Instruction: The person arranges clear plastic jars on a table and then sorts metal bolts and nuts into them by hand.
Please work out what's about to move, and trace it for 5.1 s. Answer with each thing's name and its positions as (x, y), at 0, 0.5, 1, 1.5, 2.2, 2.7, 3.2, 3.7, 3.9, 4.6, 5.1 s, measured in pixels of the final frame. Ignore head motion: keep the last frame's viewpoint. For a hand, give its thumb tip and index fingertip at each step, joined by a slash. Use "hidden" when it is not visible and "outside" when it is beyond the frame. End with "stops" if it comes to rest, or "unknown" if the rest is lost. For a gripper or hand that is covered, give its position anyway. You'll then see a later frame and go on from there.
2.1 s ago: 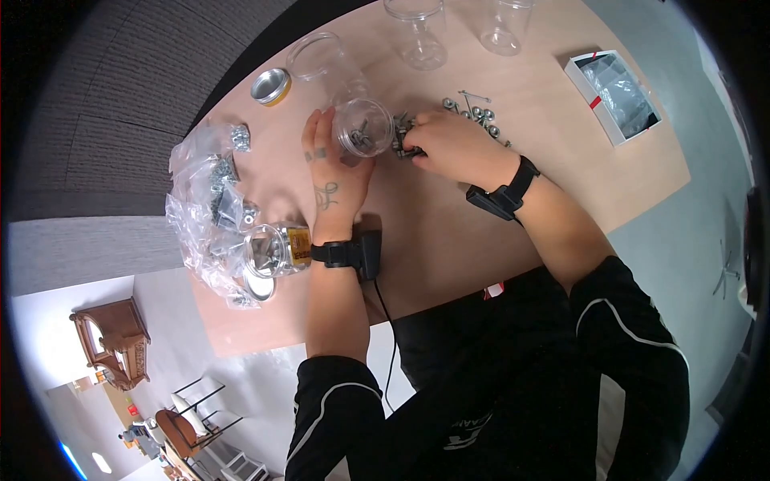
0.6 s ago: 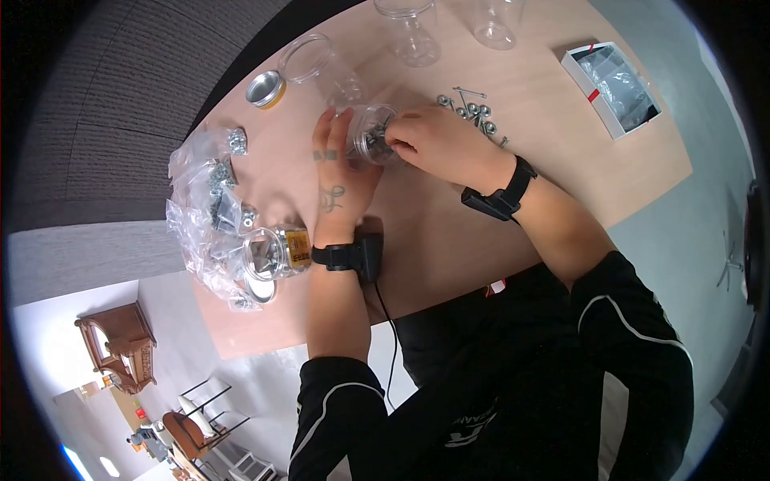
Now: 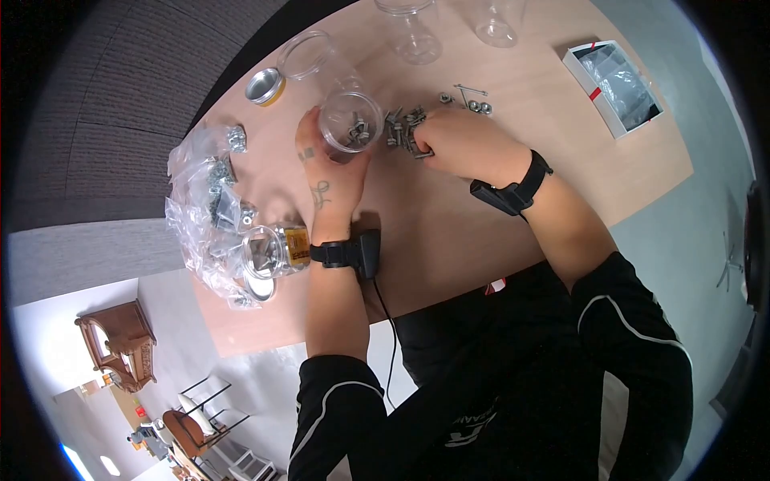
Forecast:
clear plastic cup: (351, 124) (372, 132) (352, 122) (357, 122) (358, 125) (373, 132) (352, 122) (345, 122) (346, 122) (344, 122) (352, 123)
small bunch of metal bolts: (415, 144) (397, 126) hidden hidden hidden hidden hidden hidden hidden hidden hidden
small bunch of metal bolts: hidden hidden hidden hidden hidden hidden hidden hidden (391, 133) (389, 142) (406, 116)
left hand: (366, 145)/(315, 108) (376, 152)/(343, 106) (368, 142)/(314, 108) (374, 143)/(322, 108) (370, 146)/(324, 106) (381, 151)/(346, 107) (367, 144)/(312, 110) (369, 141)/(310, 112) (373, 138)/(311, 111) (369, 141)/(308, 112) (369, 143)/(317, 110)
right hand: (436, 155)/(435, 150) (398, 138)/(392, 124) (409, 147)/(392, 131) (404, 151)/(389, 143) (399, 151)/(399, 131) (396, 135)/(385, 121) (410, 105)/(403, 96) (410, 136)/(392, 125) (405, 135)/(388, 129) (401, 144)/(386, 135) (409, 127)/(402, 112)

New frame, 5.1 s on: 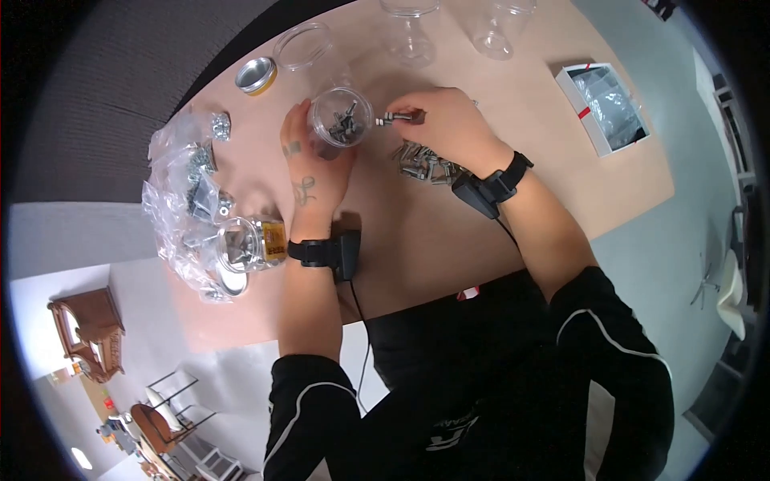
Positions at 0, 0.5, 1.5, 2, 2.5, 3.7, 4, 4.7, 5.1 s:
clear plastic cup: (340, 120) (357, 125) (342, 119) (350, 122) (347, 123) (355, 125) (361, 127) (346, 121) (345, 119)
small bunch of metal bolts: (396, 118) (377, 126) hidden hidden hidden hidden hidden hidden hidden
small bunch of metal bolts: hidden hidden hidden (418, 125) (412, 132) (388, 127) (381, 126) hidden hidden
left hand: (355, 142)/(307, 103) (365, 147)/(326, 102) (354, 145)/(308, 101) (353, 149)/(314, 100) (363, 148)/(317, 101) (359, 153)/(321, 101) (359, 155)/(331, 100) (359, 141)/(308, 97) (361, 146)/(308, 101)
right hand: (398, 129)/(393, 114) (375, 131)/(374, 108) (395, 130)/(391, 116) (418, 129)/(420, 117) (419, 138)/(413, 129) (409, 118)/(407, 112) (381, 138)/(371, 118) (430, 161)/(422, 153) (420, 155)/(426, 152)

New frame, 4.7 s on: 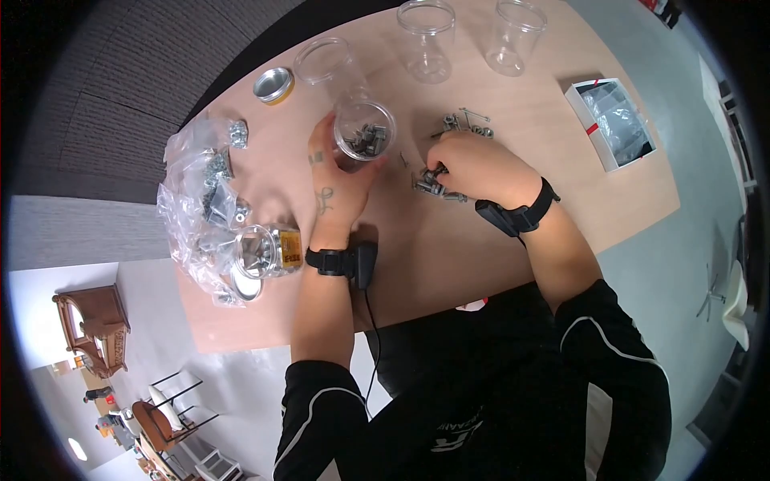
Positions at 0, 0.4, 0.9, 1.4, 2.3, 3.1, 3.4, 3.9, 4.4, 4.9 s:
clear plastic cup: (363, 135) (362, 133) (362, 134) (366, 135) (384, 145) (379, 133) stops
small bunch of metal bolts: (433, 176) (423, 174) (418, 182) (423, 189) (410, 140) hidden hidden hidden hidden hidden
thick silver bolt: hidden hidden hidden hidden hidden (458, 207) (453, 209) (453, 209) (453, 209) (445, 185)
left hand: (376, 155)/(327, 110) (377, 159)/(327, 114) (381, 161)/(333, 118) (376, 161)/(330, 114) (391, 174)/(356, 118) (395, 162)/(349, 114) (391, 160)/(346, 111) (392, 161)/(349, 113) stops
right hand: (444, 176)/(436, 168) (435, 170)/(440, 167) (429, 181)/(435, 174) (438, 184)/(441, 175) (407, 146)/(410, 134) (470, 213)/(460, 201) (469, 207)/(449, 189) (460, 203)/(449, 197) (460, 201)/(453, 196) (459, 190)/(456, 178)

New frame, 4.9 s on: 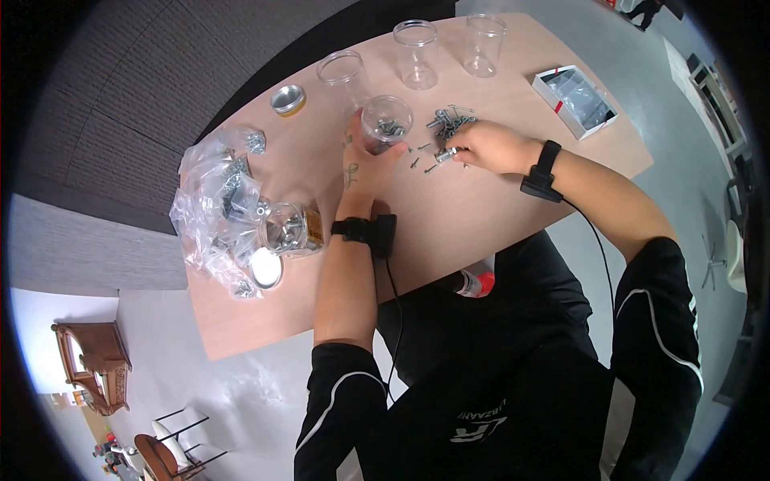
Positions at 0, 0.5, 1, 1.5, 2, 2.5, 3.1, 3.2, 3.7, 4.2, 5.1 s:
clear plastic cup: (385, 124) (402, 134) (399, 130) (404, 131) (402, 130) (398, 129) (391, 126) (391, 125) (382, 125) (354, 127) (335, 138)
pile of metal bolts and nuts: (451, 126) (451, 126) (451, 126) (451, 126) (451, 126) (451, 126) (445, 135) (442, 136) (435, 136) (424, 139) (416, 141)
thick silver bolt: (445, 155) (415, 126) hidden hidden hidden hidden hidden hidden hidden hidden hidden
short silver bolt: hidden (441, 157) (443, 157) (435, 135) hidden hidden hidden hidden hidden hidden hidden
left hand: (403, 146)/(363, 109) (414, 159)/(386, 111) (409, 154)/(375, 108) (411, 156)/(381, 110) (413, 155)/(379, 109) (410, 153)/(375, 109) (407, 148)/(369, 109) (406, 148)/(368, 110) (402, 143)/(369, 113) (379, 135)/(335, 131) (357, 139)/(304, 144)
right hand: (457, 160)/(453, 153) (421, 134)/(411, 119) (455, 161)/(455, 154) (447, 148)/(448, 140) (479, 145)/(474, 134) (461, 153)/(454, 139) (442, 159)/(444, 108) (437, 164)/(435, 112) (439, 154)/(433, 129) (426, 173)/(414, 123) (418, 156)/(414, 143)

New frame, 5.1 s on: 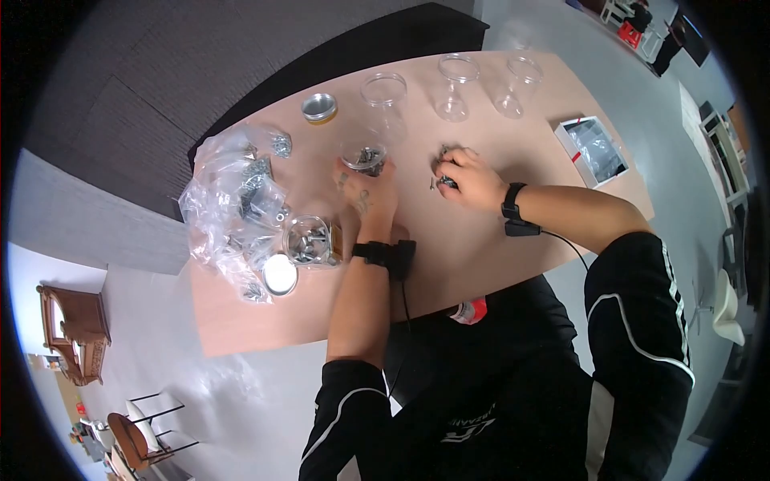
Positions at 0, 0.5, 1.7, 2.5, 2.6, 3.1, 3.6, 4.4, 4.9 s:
clear plastic cup: (365, 156) (367, 158) (355, 161) (334, 168) stops
clear plastic cup: (385, 106) (385, 106) (385, 106) (385, 106) (385, 106) (385, 104) (410, 144) (398, 123) (393, 117)
pile of metal bolts and nuts: (446, 176) (446, 168) (466, 178) stops
left hand: (388, 162)/(335, 158) (388, 165)/(337, 159) (387, 165)/(328, 162) (388, 169)/(348, 157) (399, 162)/(359, 148) (409, 126)/(364, 118) (411, 157)/(379, 130) (418, 150)/(373, 132) (405, 150)/(364, 136)
right hand: (444, 189)/(442, 175) (449, 183)/(444, 174) (502, 127)/(496, 123) (494, 129)/(490, 129) (493, 130)/(490, 129) (494, 129)/(490, 130) (489, 133)/(484, 132) stops

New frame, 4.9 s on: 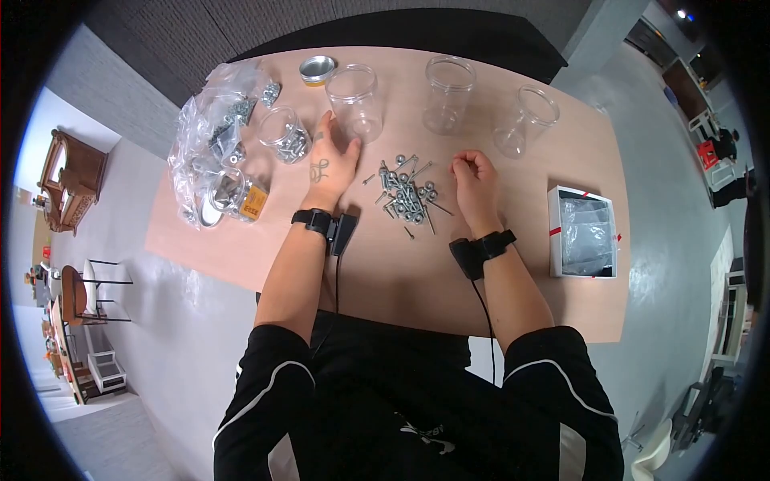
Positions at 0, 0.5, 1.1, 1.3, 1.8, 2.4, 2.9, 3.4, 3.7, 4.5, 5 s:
clear plastic cup: (356, 103) (356, 107) (350, 109) (352, 106) (358, 107) (346, 125) (346, 125) (359, 106) (354, 106) (353, 106) (356, 129)
left hand: (360, 141)/(327, 113) (371, 139)/(329, 111) (366, 143)/(330, 116) (368, 142)/(333, 115) (362, 148)/(314, 118) (356, 147)/(332, 125) (356, 147)/(335, 124) (355, 146)/(335, 121) (354, 144)/(333, 121) (367, 132)/(329, 101) (374, 147)/(346, 103)
right hand: (455, 160)/(453, 158) (433, 187)/(439, 189) (435, 202)/(443, 200) (432, 183)/(441, 185) (381, 175)/(388, 170) (277, 121)/(280, 108) (289, 112)/(296, 102) (434, 162)/(432, 161) (415, 195)/(422, 190) (460, 159)/(456, 161) (466, 157)/(458, 153)

